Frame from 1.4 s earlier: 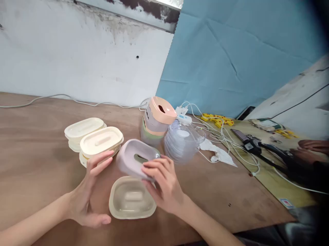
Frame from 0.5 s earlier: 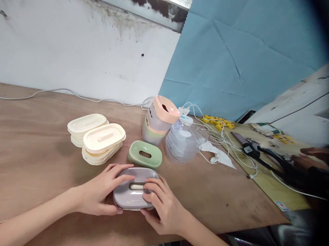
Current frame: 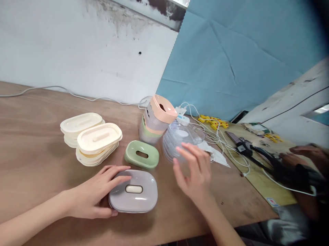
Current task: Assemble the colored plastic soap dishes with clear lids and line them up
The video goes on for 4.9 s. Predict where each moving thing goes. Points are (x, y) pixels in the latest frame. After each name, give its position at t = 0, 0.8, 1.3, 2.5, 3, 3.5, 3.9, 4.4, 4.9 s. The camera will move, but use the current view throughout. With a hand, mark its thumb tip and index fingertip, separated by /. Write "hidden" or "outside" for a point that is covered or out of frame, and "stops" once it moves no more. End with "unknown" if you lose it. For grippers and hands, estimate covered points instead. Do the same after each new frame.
purple slotted soap dish shell: (134, 191) (134, 191) (133, 191) (133, 193) (137, 188) (139, 200) (136, 200) (133, 205) (133, 208)
clear lid with sticker: (180, 137) (209, 134) (139, 187) (133, 190) (137, 186) (139, 198) (135, 198) (132, 203) (132, 205)
left hand: (111, 207)/(132, 180) (111, 208)/(131, 170) (114, 209)/(128, 164) (112, 213)/(131, 168) (118, 197)/(126, 160) (118, 231)/(132, 172) (118, 223)/(135, 174) (113, 177)/(126, 169) (101, 146)/(91, 129)
right hand: (177, 160)/(175, 150) (244, 155)/(230, 156) (160, 171)/(157, 167) (139, 206)/(141, 172) (136, 224)/(139, 184) (144, 229)/(144, 197) (140, 232)/(144, 191) (142, 235)/(141, 196) (158, 177)/(155, 164)

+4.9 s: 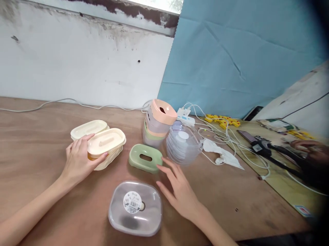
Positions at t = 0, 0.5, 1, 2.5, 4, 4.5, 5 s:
green slotted soap dish shell: (145, 159) (148, 154) (130, 168) (135, 171) (132, 176) (131, 172) (135, 166)
cream soap dish base: (106, 141) (115, 159) (106, 174) (122, 186) (132, 173) (131, 171) (135, 164)
left hand: (105, 150)/(95, 135) (108, 171)/(101, 142) (115, 185)/(111, 149) (119, 197)/(122, 157) (115, 188)/(123, 162) (121, 184)/(118, 168) (127, 177)/(124, 162)
right hand: (160, 180)/(156, 167) (153, 167)/(150, 163) (150, 186)/(142, 175) (153, 176)/(153, 165) (153, 181)/(149, 172) (182, 156)/(183, 143) (192, 149)/(185, 144)

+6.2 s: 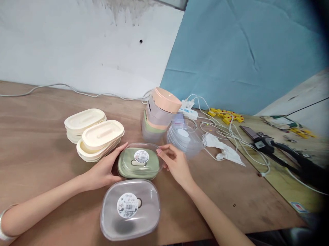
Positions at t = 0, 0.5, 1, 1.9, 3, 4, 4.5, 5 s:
purple slotted soap dish shell: (130, 209) (130, 209) (130, 209) (130, 209) (131, 210) (141, 161) (135, 172) (134, 180)
clear lid with sticker: (130, 208) (130, 208) (130, 208) (130, 208) (130, 208) (141, 158) (135, 169) (134, 177)
green slotted soap dish shell: (138, 164) (138, 164) (137, 163) (137, 162) (137, 159) (140, 180) (132, 195) (123, 213)
left hand: (127, 176)/(129, 144) (128, 177)/(128, 147) (124, 174)/(134, 151) (126, 170)/(132, 147) (129, 172)/(128, 148) (130, 188)/(124, 140) (127, 197)/(117, 148) unknown
right hand: (157, 149)/(158, 151) (153, 152)/(154, 155) (147, 159)/(152, 153) (143, 176)/(145, 146) (142, 243)/(137, 200) (167, 187)/(172, 143) (163, 177)/(157, 155) (167, 196)/(158, 178)

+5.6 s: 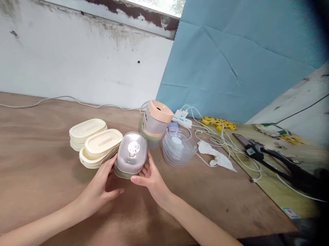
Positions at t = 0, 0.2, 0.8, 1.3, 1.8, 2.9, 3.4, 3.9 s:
purple slotted soap dish shell: (132, 154) (131, 148) (130, 144) (128, 143) (129, 131) (128, 112) stops
clear lid with sticker: (133, 150) (132, 144) (131, 140) (128, 139) (129, 127) (128, 109) stops
green slotted soap dish shell: (125, 174) (126, 167) (126, 161) (123, 160) (123, 146) (125, 122) stops
cream soap dish base: (103, 142) (103, 142) (103, 142) (103, 140) (99, 145) (101, 143) (124, 171) (129, 190)
left hand: (120, 186)/(118, 156) (123, 178)/(118, 149) (114, 175)/(117, 163) (103, 153)/(103, 151) (97, 154)/(91, 156) (98, 154)/(92, 156) (107, 184)/(104, 186) (113, 205)/(112, 205)
right hand: (129, 182)/(146, 148) (128, 176)/(143, 141) (133, 177)/(138, 161) (122, 165)/(116, 167) (126, 151)/(120, 151) (121, 123)/(123, 121) (144, 170)/(137, 169) (165, 167)/(161, 160)

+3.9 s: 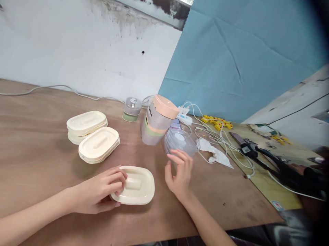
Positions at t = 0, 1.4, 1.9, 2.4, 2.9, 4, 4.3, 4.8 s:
cream soap dish base: (133, 185) (116, 189) (131, 175) (131, 175) (131, 175) hidden hidden hidden
pink slotted soap dish shell: (166, 107) (134, 176) stops
clear lid with sticker: (180, 141) (180, 141) (180, 141) (179, 143) (169, 149) (131, 174) stops
left hand: (118, 200)/(117, 200) (117, 193)/(121, 149) (118, 193)/(125, 157) (117, 193)/(126, 158) (117, 192)/(123, 154) (118, 193)/(125, 155) (117, 189)/(121, 153) (114, 190)/(121, 154)
right hand: (171, 163)/(168, 156) (152, 190)/(161, 197) (159, 172)/(156, 172) (184, 144)/(179, 140) (183, 160)/(191, 149) (136, 174)/(138, 161) (135, 183)/(136, 163) (132, 194)/(134, 166)

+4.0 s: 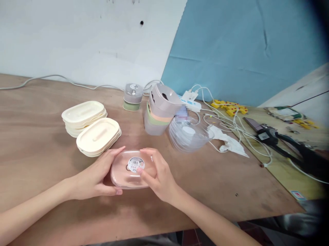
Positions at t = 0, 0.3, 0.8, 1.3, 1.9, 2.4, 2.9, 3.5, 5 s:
pink slotted soap dish shell: (133, 170) (134, 169) (134, 170) (180, 171) (195, 170) stops
clear lid with sticker: (134, 167) (134, 166) (135, 167) (182, 169) (198, 167) stops
cream soap dish base: (98, 135) (98, 135) (98, 135) (98, 135) (98, 135) (100, 133) (131, 177) (130, 174) (133, 173)
purple slotted soap dish shell: (166, 99) (166, 99) (166, 99) (166, 99) (166, 99) (163, 95) (154, 154) (129, 176) (132, 174)
clear lid with sticker: (188, 133) (188, 133) (188, 133) (188, 133) (188, 133) (188, 133) (188, 133) (188, 133) (189, 117)
left hand: (121, 187)/(126, 147) (119, 183)/(122, 146) (116, 183)/(121, 146) (118, 183)/(127, 154) (109, 160)/(120, 154) (102, 141)/(92, 123) (117, 192)/(123, 146) (114, 197)/(128, 152) (117, 196)/(123, 148)
right hand: (139, 168)/(141, 153) (137, 177)/(138, 155) (134, 189)/(136, 159) (190, 185)/(186, 165) (168, 121)/(169, 105) (158, 104)/(166, 103) (169, 180)/(170, 166) (142, 201)/(140, 184) (199, 130)/(208, 120)

